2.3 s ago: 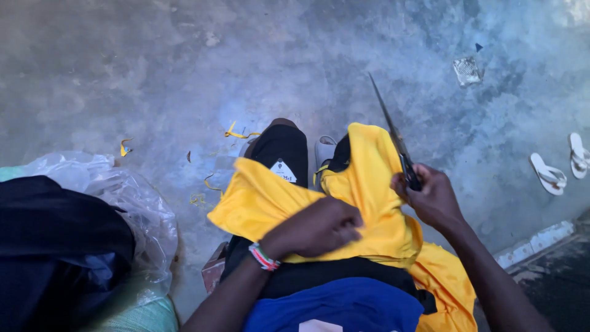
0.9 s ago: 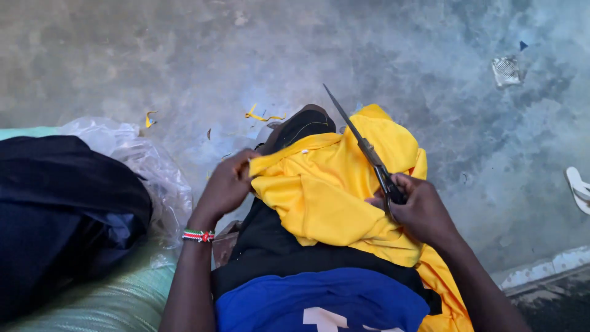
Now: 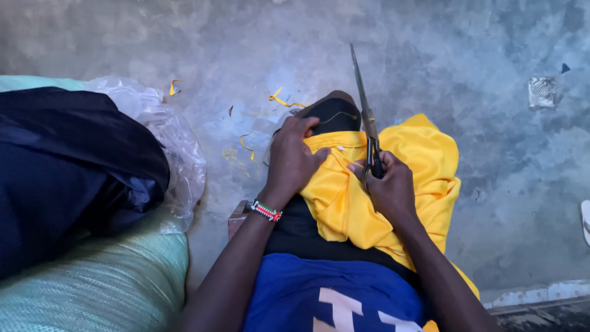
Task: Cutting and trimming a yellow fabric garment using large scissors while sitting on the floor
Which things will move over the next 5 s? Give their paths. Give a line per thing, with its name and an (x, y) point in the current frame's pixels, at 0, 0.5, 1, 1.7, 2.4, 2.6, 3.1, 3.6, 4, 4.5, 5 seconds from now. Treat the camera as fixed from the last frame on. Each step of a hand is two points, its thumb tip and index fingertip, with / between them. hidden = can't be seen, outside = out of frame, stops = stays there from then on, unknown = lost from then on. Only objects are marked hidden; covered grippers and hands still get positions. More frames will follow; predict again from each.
large black-handled scissors: (369, 120) (375, 116) (413, 147) (409, 139) (407, 144) (410, 144) (416, 147) (408, 147) (407, 147) (405, 145) (377, 143)
left hand: (327, 153)/(318, 123) (322, 136)/(324, 137) (316, 139)/(319, 138) (305, 123)/(310, 123) (314, 136)/(317, 124) (316, 140)/(318, 131) (316, 134)/(316, 138) (316, 134)/(318, 137) (314, 133)/(316, 136) (294, 114)/(297, 115) (295, 115)/(298, 114)
right hand: (353, 170)/(364, 169) (369, 171)/(380, 164) (436, 192)/(469, 180) (437, 190)/(475, 167) (435, 187)/(475, 169) (443, 188)/(478, 172) (444, 194)/(470, 174) (431, 195)/(469, 177) (432, 193)/(460, 174) (428, 190)/(471, 178) (405, 180)/(429, 162)

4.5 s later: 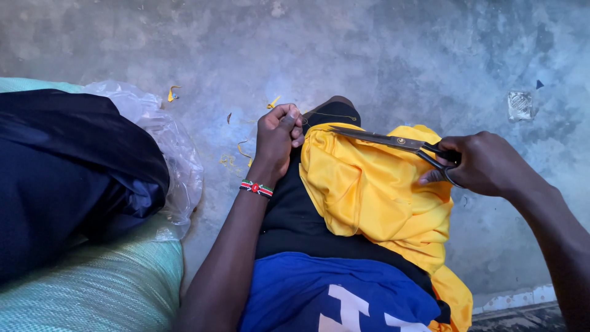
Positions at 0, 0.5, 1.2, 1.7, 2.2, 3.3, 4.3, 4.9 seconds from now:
large black-handled scissors: (400, 141) (374, 139) (404, 138) (405, 142) (407, 116) (569, 79) (376, 93) (383, 131)
yellow garment: (378, 189) (378, 188) (373, 187) (378, 190) (378, 189) (451, 166) (365, 172) (364, 168)
left hand: (296, 111)/(299, 112) (296, 112)/(300, 111) (281, 132)/(280, 111) (319, 123)/(322, 124) (279, 119)/(278, 142) (384, 145)/(382, 158) (299, 140)/(302, 131) (293, 126)/(295, 126)
right hand: (423, 182)/(462, 170) (401, 173)/(423, 157) (425, 176)/(455, 170) (430, 178)/(456, 170) (412, 162)/(439, 167) (536, 132)/(539, 120) (364, 138)/(385, 138) (401, 170)/(431, 157)

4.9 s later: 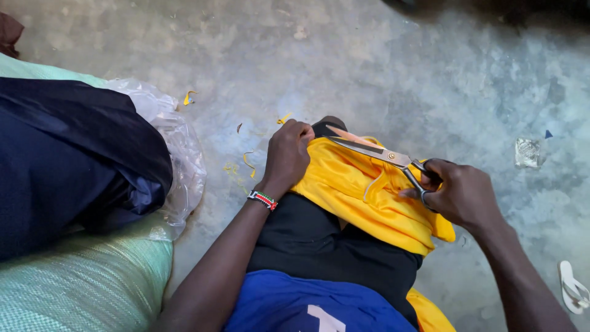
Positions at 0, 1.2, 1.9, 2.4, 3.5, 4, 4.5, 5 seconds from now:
large black-handled scissors: (391, 157) (384, 156) (327, 114) (353, 95) (387, 149) (399, 149) (410, 174) (402, 174)
yellow garment: (369, 189) (368, 192) (389, 199) (383, 191) (364, 166) (370, 172) (379, 177) (379, 172)
left hand: (306, 140)/(308, 141) (296, 126)/(301, 127) (342, 164)/(322, 155) (343, 166)/(329, 166) (276, 144)/(286, 135) (344, 172)/(350, 163) (335, 156)/(335, 158) (344, 153)/(348, 150)
right hand: (405, 196)/(435, 188) (407, 191)/(428, 180) (343, 161)/(349, 152) (351, 148)/(364, 143) (393, 185)/(408, 184) (397, 185)/(415, 187) (423, 218)/(456, 211) (432, 216)/(460, 210)

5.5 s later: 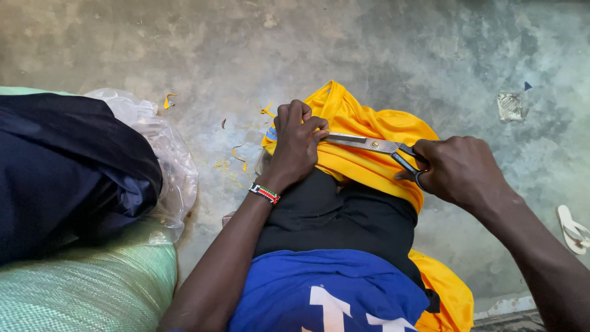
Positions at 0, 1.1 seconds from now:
large black-handled scissors: (374, 144) (400, 144)
right hand: (406, 176)/(433, 167) (418, 184)/(453, 176)

